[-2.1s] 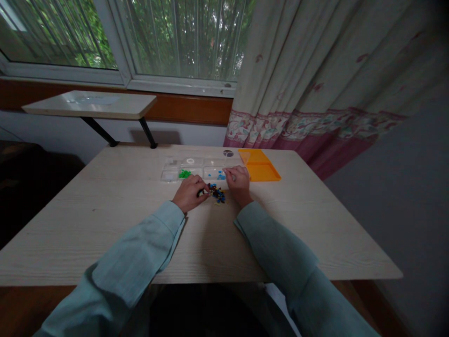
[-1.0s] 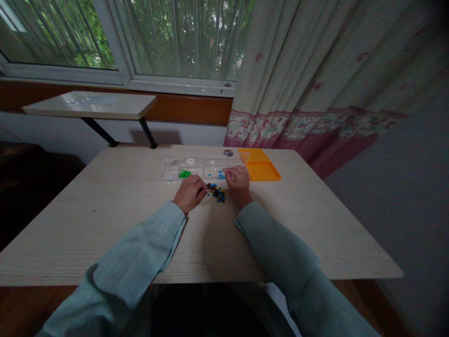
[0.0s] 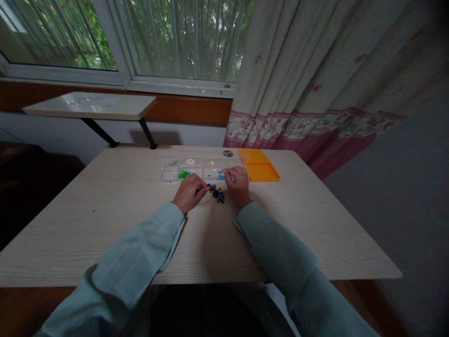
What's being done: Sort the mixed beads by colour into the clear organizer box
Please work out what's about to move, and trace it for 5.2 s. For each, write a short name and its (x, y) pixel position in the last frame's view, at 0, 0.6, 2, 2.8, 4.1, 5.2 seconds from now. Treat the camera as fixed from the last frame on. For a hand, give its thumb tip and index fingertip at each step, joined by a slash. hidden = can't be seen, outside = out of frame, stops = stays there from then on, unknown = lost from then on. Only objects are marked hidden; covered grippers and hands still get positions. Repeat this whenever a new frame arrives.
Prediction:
small light blue bead: (208, 187) (203, 181) (221, 173) hidden hidden hidden
left hand: (208, 188)/(206, 189) (202, 179)/(202, 184) (199, 176)/(199, 182) (200, 178)/(201, 183) (206, 192)/(204, 190) (203, 179)/(202, 183)
right hand: (225, 172)/(222, 172) (207, 184)/(203, 181) (224, 173)/(221, 172) (224, 172)/(221, 171) (223, 173)/(220, 172) (209, 182)/(204, 175)

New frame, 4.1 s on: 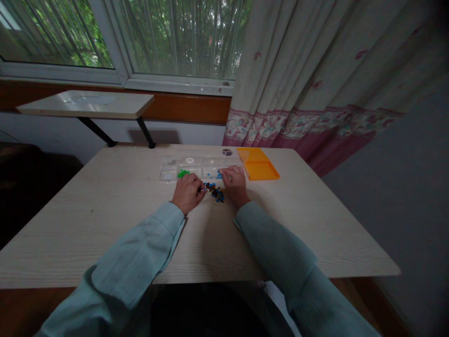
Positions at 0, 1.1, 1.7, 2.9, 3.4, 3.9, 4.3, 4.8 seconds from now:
small light blue bead: (203, 186) (204, 179) (205, 181) (222, 171) hidden hidden hidden hidden
left hand: (206, 191)/(203, 189) (202, 178)/(202, 182) (204, 180)/(203, 184) (200, 180)/(201, 182) (208, 189)/(211, 183) (207, 191)/(208, 188) (208, 192)/(207, 188) (203, 188)/(204, 186)
right hand: (222, 172)/(219, 171) (208, 181)/(203, 174) (208, 182)/(206, 182) (225, 170)/(224, 172) stops

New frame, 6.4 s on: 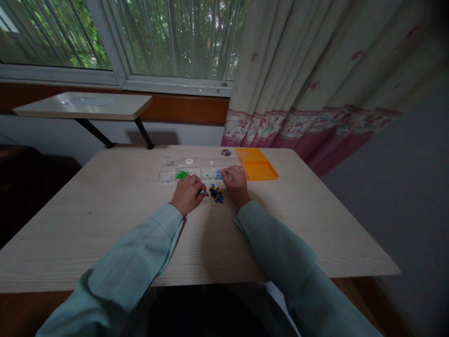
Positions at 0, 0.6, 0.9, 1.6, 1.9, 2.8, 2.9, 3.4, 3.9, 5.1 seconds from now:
small light blue bead: (204, 190) (206, 186) (204, 182) (218, 174) hidden hidden hidden hidden hidden hidden
small light blue bead: hidden hidden hidden hidden hidden hidden hidden (202, 187) (202, 186) (217, 174)
left hand: (204, 193)/(204, 191) (205, 186)/(204, 187) (201, 179)/(200, 184) (197, 177)/(197, 181) (196, 182)/(195, 185) (200, 192)/(199, 191) (200, 192)/(200, 192) (202, 190)/(201, 190) (203, 191)/(202, 191) (198, 178)/(201, 179)
right hand: (221, 171)/(221, 174) (221, 172)/(220, 174) (208, 182)/(205, 179) (218, 173)/(217, 174) (220, 172)/(219, 172) (221, 171)/(219, 172) (222, 171)/(219, 172) (221, 172)/(219, 172) stops

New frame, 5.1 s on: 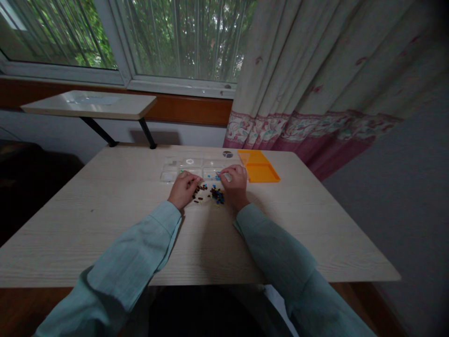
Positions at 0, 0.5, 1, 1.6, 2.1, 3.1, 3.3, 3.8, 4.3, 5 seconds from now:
small light blue bead: hidden hidden hidden hidden hidden (207, 184) (208, 184) (203, 179) (206, 180) (222, 174)
left hand: (200, 179)/(202, 180) (202, 185)/(202, 183) (205, 189)/(205, 185) (205, 188)/(204, 187) (207, 187)/(205, 188) (205, 186)/(206, 185) (207, 187)/(208, 184) (200, 179)/(201, 173) (199, 178)/(202, 173) (194, 182)/(198, 179)
right hand: (219, 173)/(221, 174) (223, 173)/(223, 174) (223, 172)/(222, 173) (223, 172)/(221, 173) (222, 172)/(221, 173) (221, 173)/(220, 175) (221, 173)/(220, 175) (207, 184)/(205, 181) (208, 183)/(206, 183) (223, 174)/(221, 173)

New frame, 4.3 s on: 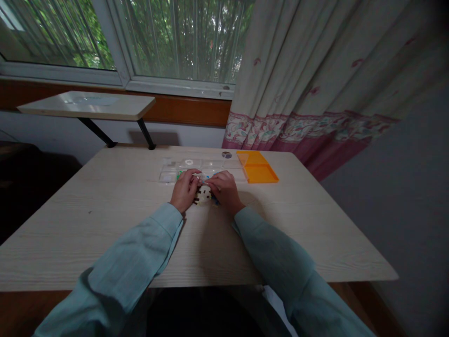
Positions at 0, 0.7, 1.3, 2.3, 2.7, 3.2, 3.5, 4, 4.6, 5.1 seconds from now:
small light blue bead: (205, 181) (221, 174) hidden hidden hidden hidden hidden hidden hidden hidden
left hand: (198, 178)/(200, 173) (193, 182)/(197, 180) (190, 190)/(190, 190) (197, 191)/(196, 192) (201, 190)/(199, 191) (202, 194)/(201, 192) (196, 190)/(198, 190) (195, 190)/(198, 192) (197, 192)/(200, 192) (201, 191)/(199, 191)
right hand: (207, 183)/(205, 183) (222, 174)/(220, 173) stops

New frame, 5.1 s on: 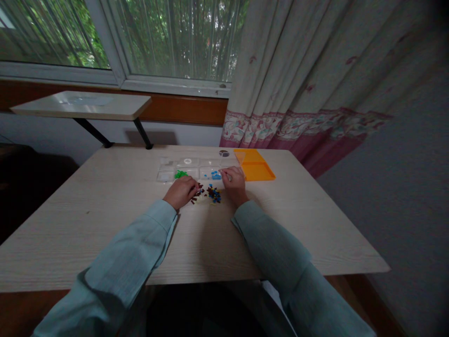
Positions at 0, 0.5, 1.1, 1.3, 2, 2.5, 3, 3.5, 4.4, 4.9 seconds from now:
small light blue bead: (199, 186) (200, 181) (213, 175) (212, 175) hidden hidden hidden hidden hidden hidden
small light blue bead: hidden hidden hidden (197, 187) (200, 180) (202, 181) (220, 172) hidden hidden hidden
left hand: (199, 190)/(197, 190) (198, 182)/(197, 186) (198, 190)/(196, 189) (197, 189)/(196, 189) (199, 182)/(199, 184) (200, 180)/(202, 183) (199, 181)/(201, 183) (200, 189)/(200, 188) (201, 190)/(200, 192) (197, 180)/(197, 184)
right hand: (222, 172)/(219, 172) (205, 183)/(201, 182) (214, 175)/(212, 176) (214, 175)/(212, 176) (205, 183)/(203, 180) (206, 181)/(204, 180) (220, 172)/(218, 172) (222, 171)/(218, 170) (222, 171)/(218, 171) (208, 180)/(205, 178)

